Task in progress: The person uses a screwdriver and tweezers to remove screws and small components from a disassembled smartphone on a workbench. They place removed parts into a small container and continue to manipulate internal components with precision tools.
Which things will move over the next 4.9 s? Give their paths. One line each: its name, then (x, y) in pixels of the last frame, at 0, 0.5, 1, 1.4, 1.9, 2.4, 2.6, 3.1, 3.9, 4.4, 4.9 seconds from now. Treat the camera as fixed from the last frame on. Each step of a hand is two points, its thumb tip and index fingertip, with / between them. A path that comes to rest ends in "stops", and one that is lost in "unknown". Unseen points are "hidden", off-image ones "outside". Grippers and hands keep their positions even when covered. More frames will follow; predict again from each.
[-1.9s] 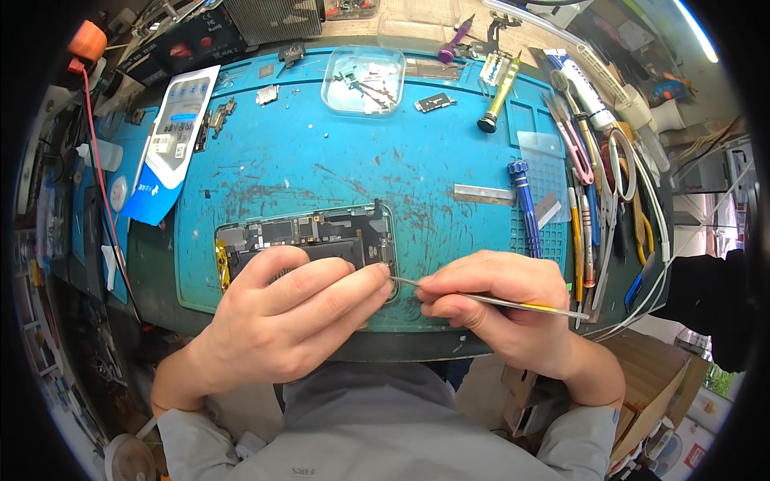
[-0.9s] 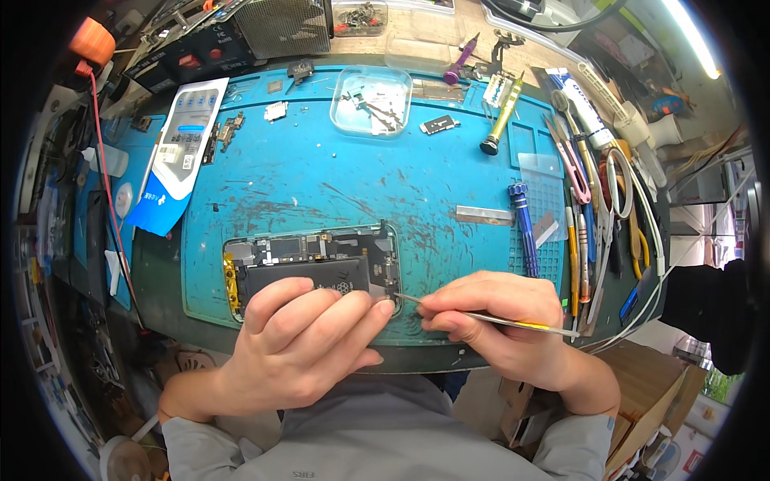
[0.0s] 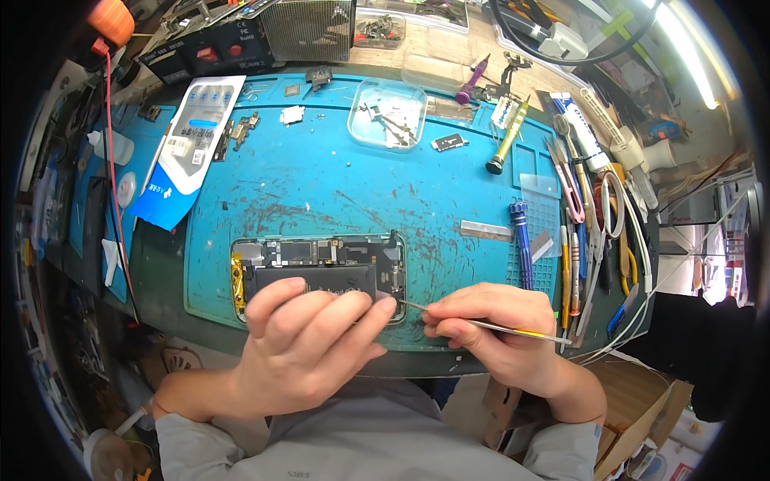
metal tweezers with yellow band: (485, 325) (486, 326) (487, 325) (487, 325) (489, 324) (490, 323) (490, 327) (449, 345) (481, 277) stops
left hand: (369, 346)/(378, 306) (369, 346)/(376, 321) (363, 339)/(381, 314) (363, 335)/(382, 310) (366, 333)/(387, 312) (375, 343)/(415, 327) (379, 345)/(412, 323) (382, 351)/(412, 324) (405, 357)/(422, 312) (388, 349)/(407, 319) (362, 331)/(371, 309)

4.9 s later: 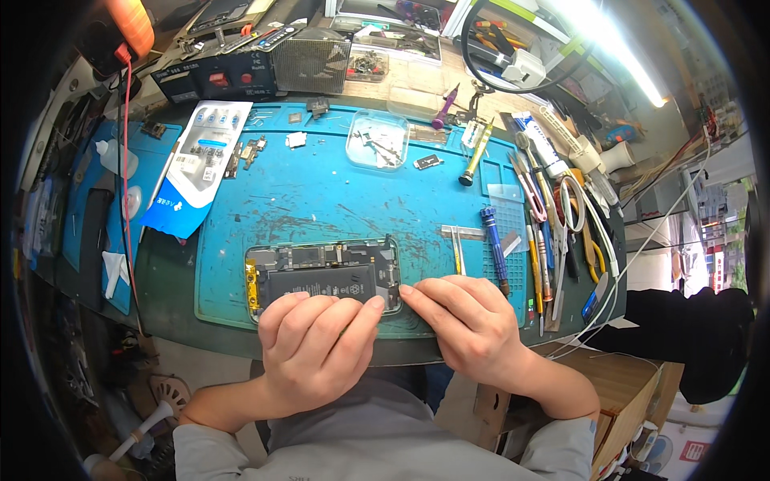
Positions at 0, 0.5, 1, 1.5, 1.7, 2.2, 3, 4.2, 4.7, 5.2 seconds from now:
metal tweezers with yellow band: (460, 266) (460, 266) (460, 266) (460, 266) (460, 266) (478, 308) (474, 318) (434, 332) (496, 294) (533, 271)
left hand: (362, 327)/(370, 305) (363, 332)/(370, 310) (369, 335)/(375, 309) (365, 331)/(375, 311) (362, 327)/(374, 313) (362, 336)/(380, 309) (358, 338)/(383, 309) (381, 341)/(376, 309) (379, 332)/(382, 303) (380, 328)/(387, 300)
right hand: (433, 321)/(410, 288) (427, 329)/(403, 290) (426, 328)/(404, 291) (436, 330)/(415, 300) (443, 328)/(423, 298) (474, 311)/(457, 286) (416, 332)/(409, 311) (411, 327)/(403, 294) (482, 273)/(479, 241) (533, 283)/(534, 249)

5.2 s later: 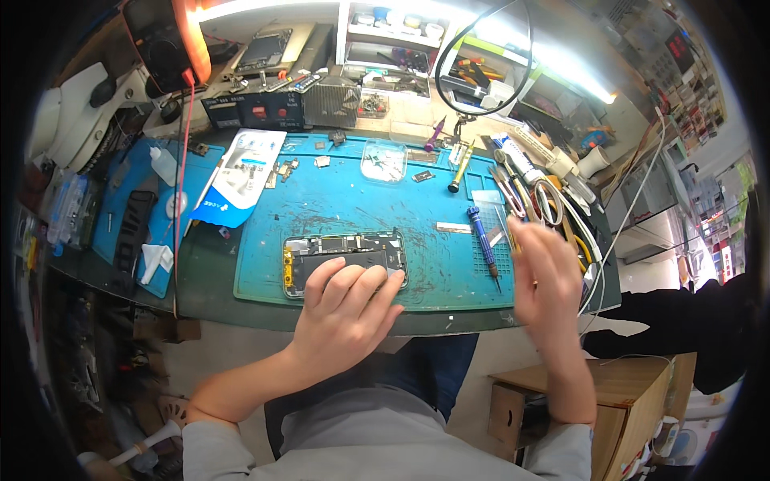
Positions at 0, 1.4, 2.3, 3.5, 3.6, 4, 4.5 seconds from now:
metal tweezers with yellow band: (514, 247) hidden (528, 271) (497, 291) (494, 297) (513, 276) (521, 279)
left hand: (394, 309)/(400, 281) (338, 284)/(348, 262) (372, 305)/(381, 260) (364, 307)/(373, 249) (360, 307)/(371, 246) (368, 308)/(377, 260) (383, 314)/(394, 267)
right hand: (518, 262)/(511, 229) (486, 250)/(483, 222) (531, 246)/(523, 226) (471, 297)/(480, 274) (470, 301)/(478, 276) (500, 263)/(505, 241) (501, 266)/(508, 240)

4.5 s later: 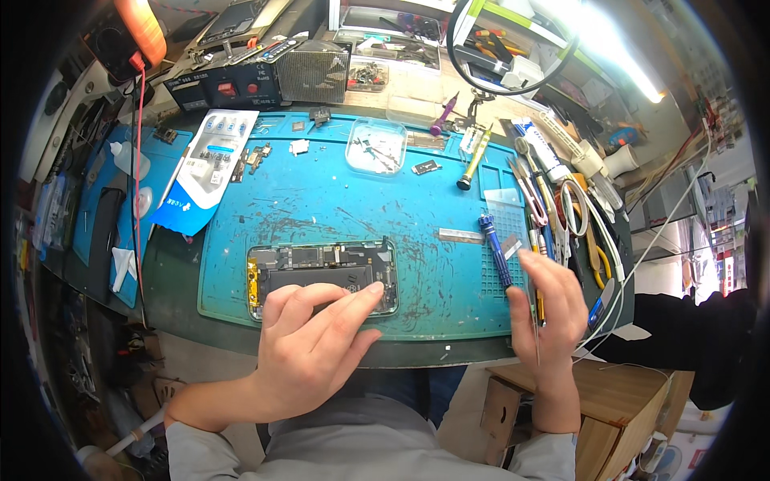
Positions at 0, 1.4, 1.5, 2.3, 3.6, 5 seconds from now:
blue precision screwdriver: (496, 253) (413, 171) (408, 170) (413, 176) (420, 188) (426, 188)
left hand: (364, 335)/(376, 288) (281, 141)/(291, 109) (285, 143)/(294, 114) (338, 212)/(336, 200) (339, 215)/(331, 206) (346, 238)/(349, 203)
right hand: (509, 286)/(522, 258) (402, 178)/(423, 119) (399, 179)/(420, 123) (403, 183)/(428, 117) (397, 199)/(435, 120) (398, 202)/(457, 106)

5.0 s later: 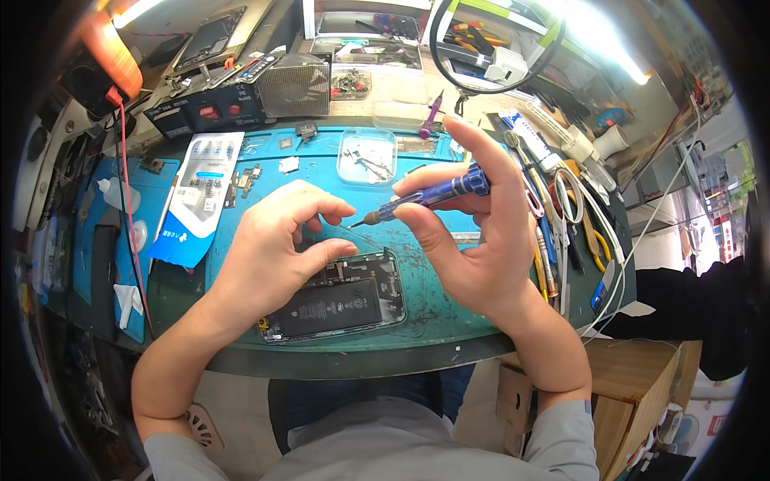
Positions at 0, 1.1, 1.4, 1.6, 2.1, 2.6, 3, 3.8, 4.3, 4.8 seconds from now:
blue precision screwdriver: (423, 198) (481, 238) (482, 255) (462, 281) (450, 277) (443, 276) (462, 277) (466, 283) (466, 282) (465, 275)
left hand: (347, 252)/(346, 217) (388, 361)/(372, 312) (375, 347)/(369, 305) (367, 314)/(375, 287) (386, 300)/(392, 286) (383, 300)/(390, 286) (386, 300)/(387, 285) (384, 300)/(382, 291) (385, 299)/(380, 291) (383, 298)/(382, 285)
right hand: (396, 214)/(447, 113) (453, 254)/(510, 172) (448, 275)/(501, 178) (425, 298)/(478, 198) (414, 298)/(440, 216) (419, 269)/(427, 219) (418, 292)/(470, 187) (419, 301)/(490, 190) (418, 302)/(482, 188) (424, 287)/(468, 210)

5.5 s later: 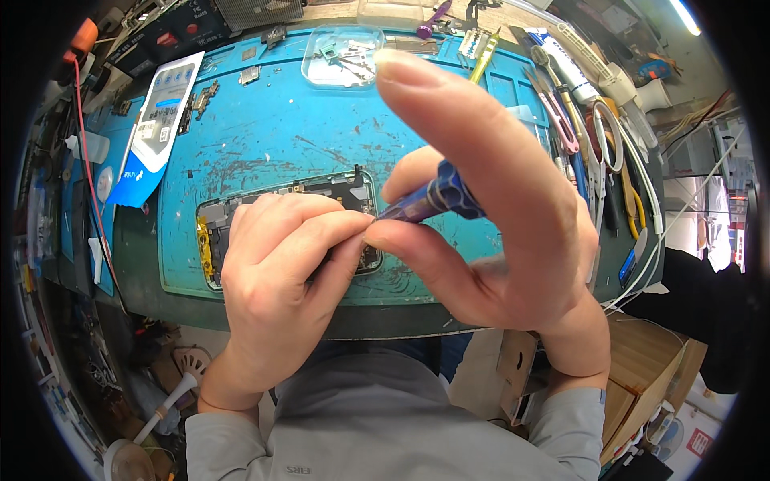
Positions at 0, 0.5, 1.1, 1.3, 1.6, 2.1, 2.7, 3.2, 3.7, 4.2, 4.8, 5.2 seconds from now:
blue precision screwdriver: (423, 202) (413, 203) (406, 192) (407, 192) (406, 200) (394, 214) (390, 207) (393, 209) (390, 212) (386, 186) hidden hidden
right hand: (396, 206)/(367, 86) (387, 203)/(349, 94) (372, 199)/(324, 98) (371, 196)/(325, 101) (374, 200)/(324, 109) (377, 198)/(317, 83) (365, 216)/(320, 99) (372, 207)/(319, 78) (360, 208)/(314, 93) (357, 196)/(335, 73) (367, 218)/(300, 102) (367, 223)/(296, 108)

